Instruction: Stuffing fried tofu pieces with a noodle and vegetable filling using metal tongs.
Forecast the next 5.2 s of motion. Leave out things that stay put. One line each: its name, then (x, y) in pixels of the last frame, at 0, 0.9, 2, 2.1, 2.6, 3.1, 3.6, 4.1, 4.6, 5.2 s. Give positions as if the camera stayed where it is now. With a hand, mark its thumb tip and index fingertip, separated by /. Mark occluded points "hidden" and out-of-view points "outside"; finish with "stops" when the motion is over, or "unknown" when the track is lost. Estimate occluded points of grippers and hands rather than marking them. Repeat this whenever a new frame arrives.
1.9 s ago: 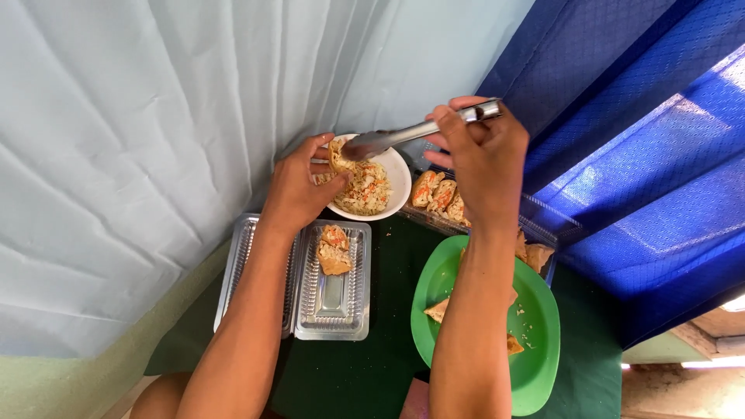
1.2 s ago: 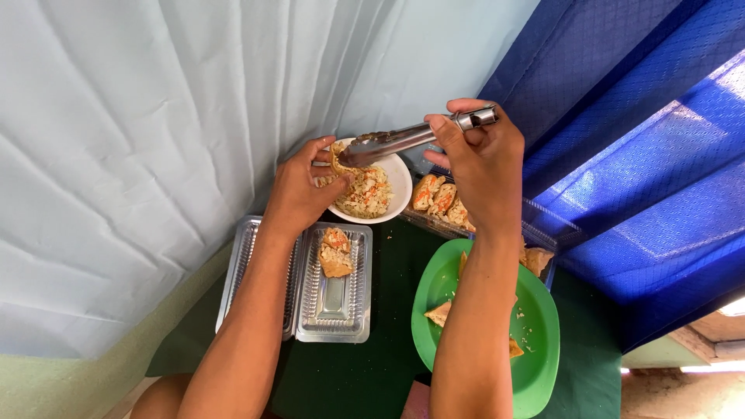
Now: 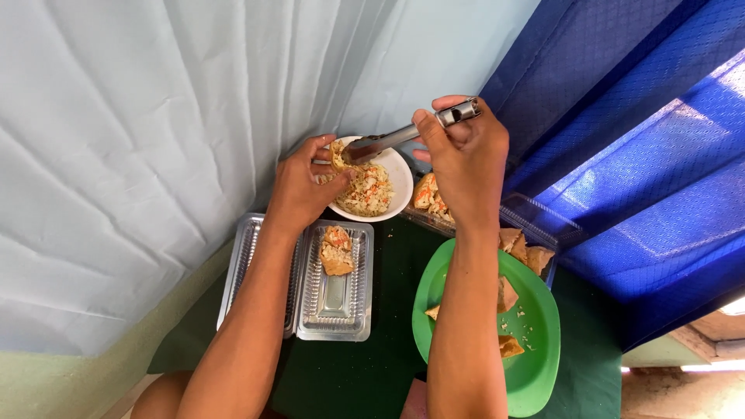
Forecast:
metal tongs: (407, 134) (413, 132) (394, 155) (407, 152) (442, 122) (426, 127) (437, 129) (417, 128) (426, 121) (425, 126)
right hand: (421, 114)/(437, 109) (427, 113)/(442, 106) (402, 139)/(412, 136) (417, 133)/(426, 127) (473, 100)/(484, 99) (450, 103)/(465, 103) (469, 104)/(480, 106) (443, 102)/(457, 105) (452, 97)/(466, 96) (451, 100)/(465, 103)

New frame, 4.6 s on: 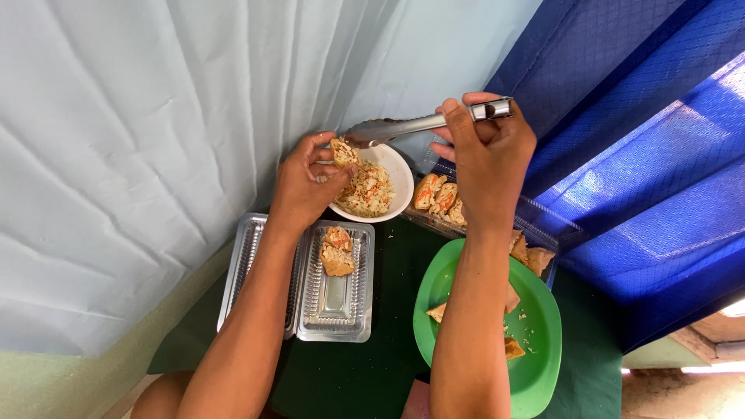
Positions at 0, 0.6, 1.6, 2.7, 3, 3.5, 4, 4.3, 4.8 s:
metal tongs: (426, 122) (426, 128) (427, 134) (425, 149) (392, 154) (427, 165) (419, 150) (400, 148) (411, 159)
left hand: (355, 169)/(333, 137) (357, 171)/(336, 137) (353, 171)/(337, 141) (346, 159)/(331, 137) stops
right hand: (452, 99)/(466, 98) (451, 101)/(465, 105) (467, 113)/(471, 118) (440, 128)/(454, 130) (403, 135)/(416, 140) (447, 138)/(459, 140) (433, 130)/(440, 131) (408, 126)/(423, 128) (435, 135)/(441, 143)

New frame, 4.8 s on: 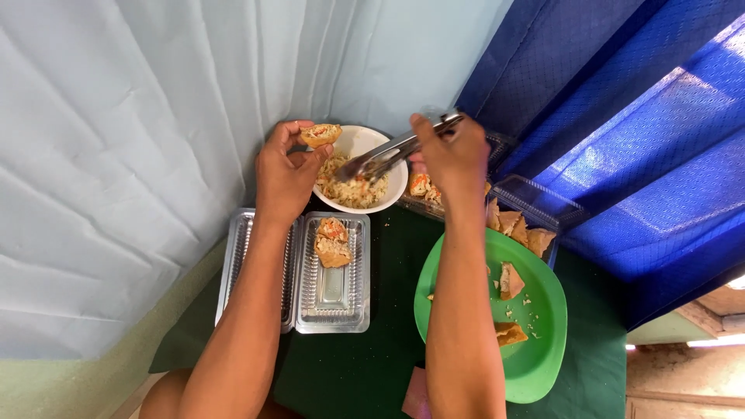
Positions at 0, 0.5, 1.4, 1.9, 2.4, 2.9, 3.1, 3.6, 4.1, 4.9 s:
metal tongs: (396, 145) (400, 129) (407, 128) (413, 128) (416, 125) (411, 127) (401, 131) (425, 124) (401, 114) (416, 106)
stuffed fried tofu piece: (319, 135) (317, 134) (322, 138) (317, 135) (323, 137) (323, 138) (324, 137) (326, 142) stops
left hand: (329, 149)/(313, 128) (325, 147)/(310, 125) (328, 151)/(311, 124) (323, 147)/(304, 115) (328, 150)/(307, 117) (329, 150)/(310, 117) (329, 150)/(310, 118) (328, 154)/(314, 123) (337, 163)/(322, 137) (334, 163)/(322, 134)
right hand: (419, 119)/(427, 127) (412, 105)/(437, 98) (422, 106)/(435, 108) (422, 106)/(434, 106) (424, 103)/(434, 101) (423, 106)/(434, 103) (406, 113)/(419, 108) (437, 102)/(448, 97) (428, 85)/(442, 85) (447, 79)/(460, 80)

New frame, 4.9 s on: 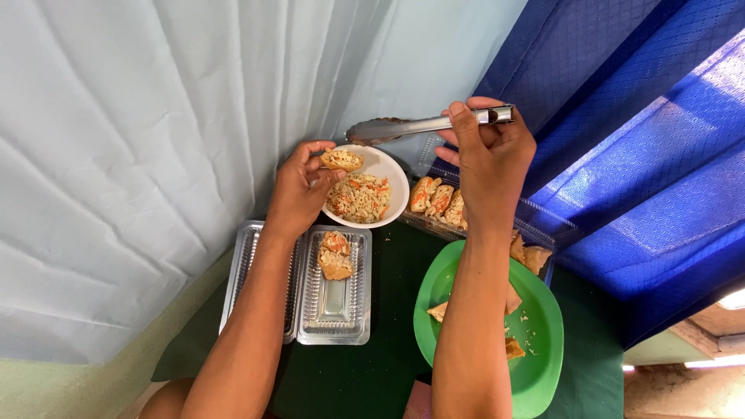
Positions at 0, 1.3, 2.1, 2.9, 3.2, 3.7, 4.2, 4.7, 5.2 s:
metal tongs: (428, 125) (411, 152) (426, 133) (413, 146) (415, 149) (424, 142) (427, 137) (430, 138) (403, 158)
right hand: (458, 101)/(470, 102) (420, 134)/(432, 133) (451, 108)/(463, 107) (448, 123)/(453, 135) (452, 130)/(455, 144) (463, 117)/(466, 127) (470, 113)/(472, 118) (472, 114)/(473, 121) (421, 133)/(431, 135)

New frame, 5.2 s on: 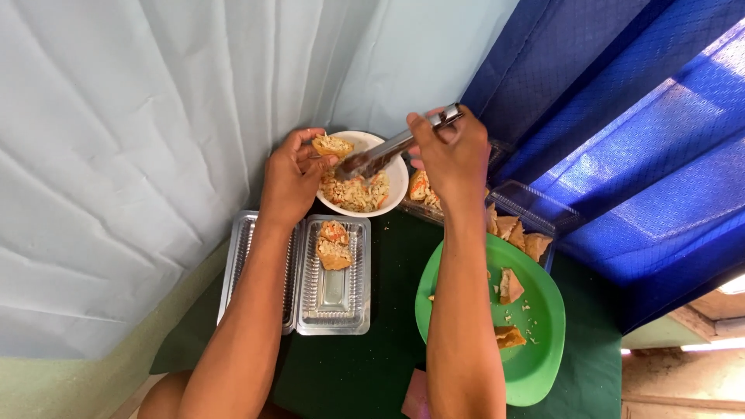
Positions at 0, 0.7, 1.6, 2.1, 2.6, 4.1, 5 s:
metal tongs: (397, 144) (403, 154) (382, 141) (414, 134) (412, 136) (415, 119) (413, 120)
right hand: (415, 117)/(426, 120) (415, 130)/(428, 122) (389, 123)/(403, 111) (423, 114)/(436, 114) (420, 116)/(430, 114) (438, 97)/(454, 91) (438, 97)/(452, 93)

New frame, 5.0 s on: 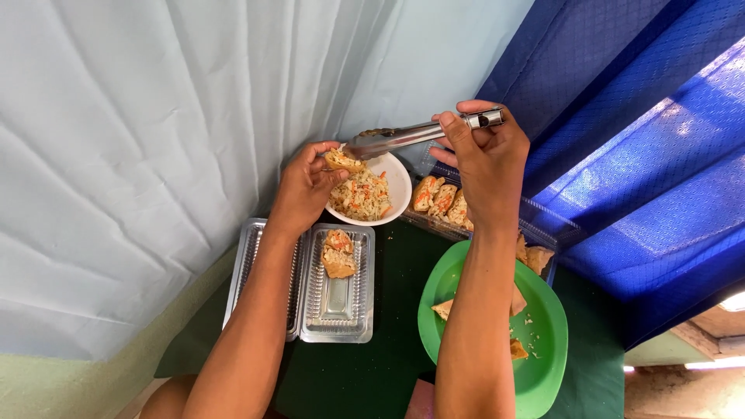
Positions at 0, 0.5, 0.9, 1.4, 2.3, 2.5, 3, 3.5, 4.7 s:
metal tongs: (421, 133) (415, 144) (415, 148) (417, 147) (422, 152) (432, 148) (423, 135) (414, 140) (448, 149)
right hand: (446, 111)/(460, 108) (453, 121)/(456, 131) (449, 127)/(455, 142) (454, 126)/(458, 138) (431, 132)/(441, 134) (450, 128)/(460, 128) (453, 110)/(464, 112) (452, 118)/(454, 129) (470, 125)/(482, 127)

